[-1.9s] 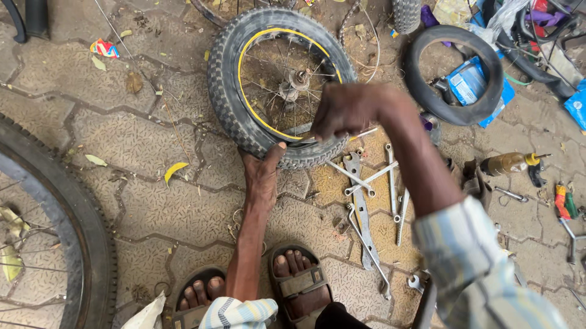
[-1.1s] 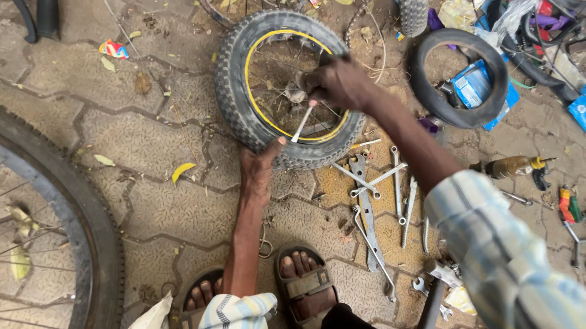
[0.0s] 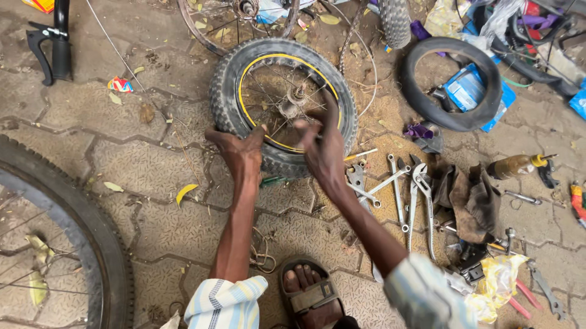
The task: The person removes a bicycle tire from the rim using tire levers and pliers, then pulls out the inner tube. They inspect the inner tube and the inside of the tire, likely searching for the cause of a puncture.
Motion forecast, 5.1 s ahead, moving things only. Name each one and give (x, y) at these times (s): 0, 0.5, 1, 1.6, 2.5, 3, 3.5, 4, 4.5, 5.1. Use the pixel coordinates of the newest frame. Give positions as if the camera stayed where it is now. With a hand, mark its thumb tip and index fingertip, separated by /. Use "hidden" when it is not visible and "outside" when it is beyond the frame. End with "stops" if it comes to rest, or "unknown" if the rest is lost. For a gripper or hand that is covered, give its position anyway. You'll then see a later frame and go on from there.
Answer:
small bicycle wheel with yellow rim and grey tire: (284, 106) (286, 106) (284, 108) (284, 104) (287, 100) (288, 100) (290, 97) stops
short screwdriver with brown handle: (298, 139) (258, 166) (284, 114) (264, 95) (281, 94) (278, 92) (271, 85) (265, 87) (259, 76) (271, 64)
long yellow screwdriver with green handle: (348, 158) (348, 158) (348, 158) (307, 171) (364, 218) (343, 203) (326, 204) (364, 124) (347, 129) (360, 197)
left hand: (262, 124)/(213, 120) (265, 130)/(221, 131) (267, 132)/(218, 135) (269, 119)/(209, 135) (273, 132)/(222, 128) (271, 124)/(225, 125) (268, 126)/(232, 126) (269, 119)/(221, 118) (260, 110)/(213, 98) (224, 109)/(223, 113)
right hand: (302, 126)/(325, 100) (274, 197)/(269, 174) (297, 90)/(300, 96) (313, 157)/(307, 168) (378, 248)/(383, 225) (380, 257)/(366, 231) (351, 261)/(344, 235) (407, 127)/(396, 118) (378, 122)/(376, 127) (390, 241)/(387, 218)

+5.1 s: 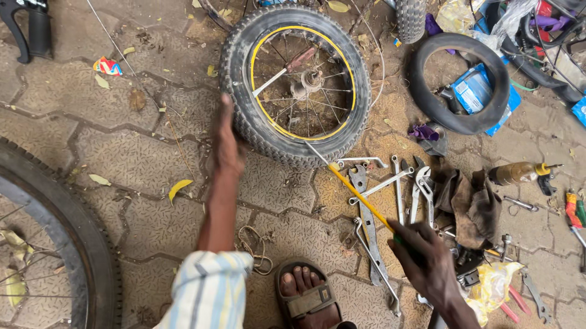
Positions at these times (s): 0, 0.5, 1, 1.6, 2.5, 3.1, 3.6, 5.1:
long yellow screwdriver with green handle: (364, 201) (336, 201) (369, 157) (359, 116) (369, 201) (316, 200) (364, 113) (328, 205)
left hand: (223, 99)/(220, 102) (230, 93)/(235, 93) (228, 89)/(246, 90) (222, 73)/(234, 81) (226, 100)/(226, 97) (237, 99)/(249, 103) (237, 104)/(246, 105) (228, 106)/(227, 102)
right hand: (391, 246)/(389, 223) (353, 250)/(353, 229) (412, 174)/(404, 168) (387, 99)/(388, 109) (405, 246)/(405, 223) (327, 250)/(329, 228) (402, 98)/(396, 98) (340, 252)/(344, 234)

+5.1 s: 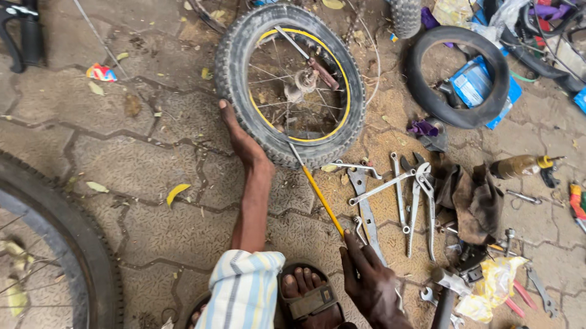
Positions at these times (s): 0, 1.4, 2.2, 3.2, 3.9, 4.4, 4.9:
short screwdriver with brown handle: (309, 59) (325, 69) (340, 174) (330, 114) (379, 158) (324, 161) (295, 160)
long yellow screwdriver with green handle: (326, 206) (379, 228) stops
left hand: (223, 108)/(223, 104) (267, 121)/(224, 111) (242, 93)/(233, 94) (265, 110)/(253, 110) (281, 134)/(231, 123) (277, 114)/(254, 104) (279, 141)/(262, 117)
right hand: (341, 252)/(345, 234) (344, 106)/(360, 92) (337, 187)/(334, 168) (334, 112)/(332, 108) (371, 170)/(369, 169) (330, 182)/(324, 164) (304, 198)/(295, 163)

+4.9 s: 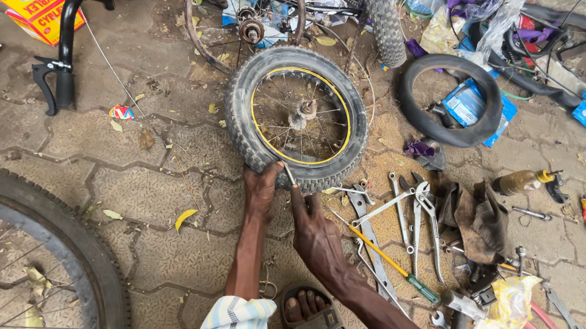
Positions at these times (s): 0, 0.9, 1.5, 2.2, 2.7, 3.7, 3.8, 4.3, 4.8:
short screwdriver with brown handle: (294, 185) (325, 177) (296, 175) (326, 152) (328, 187) (322, 156) (325, 151) (327, 228) (327, 228)
left hand: (280, 167)/(265, 146) (274, 136)/(243, 132) (284, 161)/(269, 145) (279, 158)/(252, 133) (281, 152)/(255, 140) (283, 169)/(270, 145) (285, 164)/(267, 147) (268, 140)/(237, 131) (276, 151)/(250, 124)
right hand: (307, 221)/(296, 188) (339, 189)/(332, 177) (302, 205)/(300, 179) (336, 144)/(332, 159) (331, 202)/(333, 187) (333, 155)/(329, 155) (329, 145)/(330, 154) (337, 199)/(338, 186) (299, 184)/(296, 165)

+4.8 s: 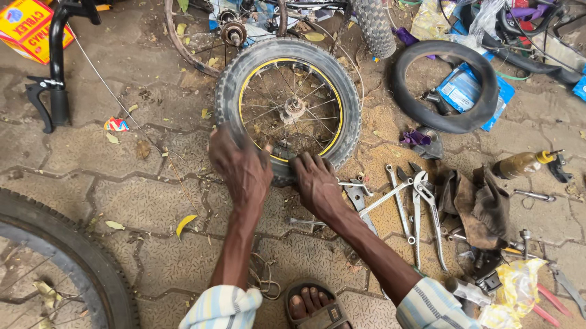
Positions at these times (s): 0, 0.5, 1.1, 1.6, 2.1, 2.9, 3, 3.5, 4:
small bicycle wheel with yellow rim and grey tire: (288, 111) (290, 111) (285, 111) (283, 111) (281, 112) (285, 118) (286, 118) (293, 125) (293, 129)
left hand: (271, 151)/(243, 126) (278, 177)/(274, 142) (278, 188)/(273, 152) (261, 174)/(269, 171) (273, 176)/(272, 172) (272, 144)/(290, 116) (271, 143)/(289, 117) (275, 142)/(289, 109) (299, 166)/(280, 107)
right hand: (297, 182)/(293, 163) (294, 195)/(292, 163) (289, 176)/(293, 180) (294, 172)/(296, 173) (293, 174)/(301, 178) (302, 181)/(299, 170) (295, 190)/(295, 173) (300, 192)/(291, 172) (311, 189)/(303, 181)

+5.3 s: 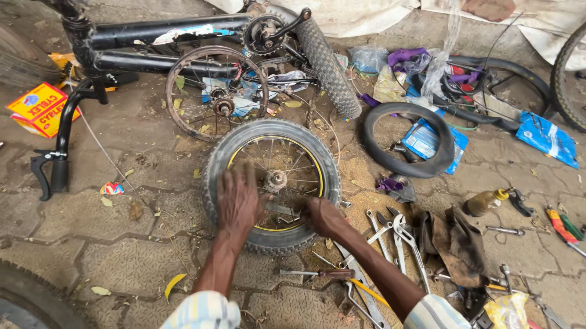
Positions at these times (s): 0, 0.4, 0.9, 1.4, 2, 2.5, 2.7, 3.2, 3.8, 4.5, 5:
small bicycle wheel with yellow rim and grey tire: (273, 186) (271, 188) (272, 188) (270, 188) (272, 191) (276, 194) (275, 194) (277, 190) (279, 192) (289, 185) (282, 188)
limp black inner tube: hidden hidden hidden (275, 205) (304, 206) (316, 204) (314, 200) (248, 223) (282, 219) (301, 206) (289, 178)
left hand: (272, 192)/(247, 163) (273, 205)/(258, 167) (276, 208)/(259, 170) (270, 219)/(255, 178) (278, 221)/(252, 169) (296, 218)/(264, 184) (296, 220)/(260, 186) (291, 215)/(255, 191) (291, 204)/(258, 184) (288, 196)/(274, 179) (231, 216)/(222, 221)
right hand: (300, 200)/(294, 213) (306, 193)/(306, 203) (299, 205)/(294, 196) (285, 201)/(284, 200) (304, 185)/(318, 171) (315, 154)/(319, 174) (300, 166)/(300, 170) (276, 258)/(281, 259) (244, 173)/(251, 171) (316, 188)/(326, 206) (313, 179)/(301, 159)

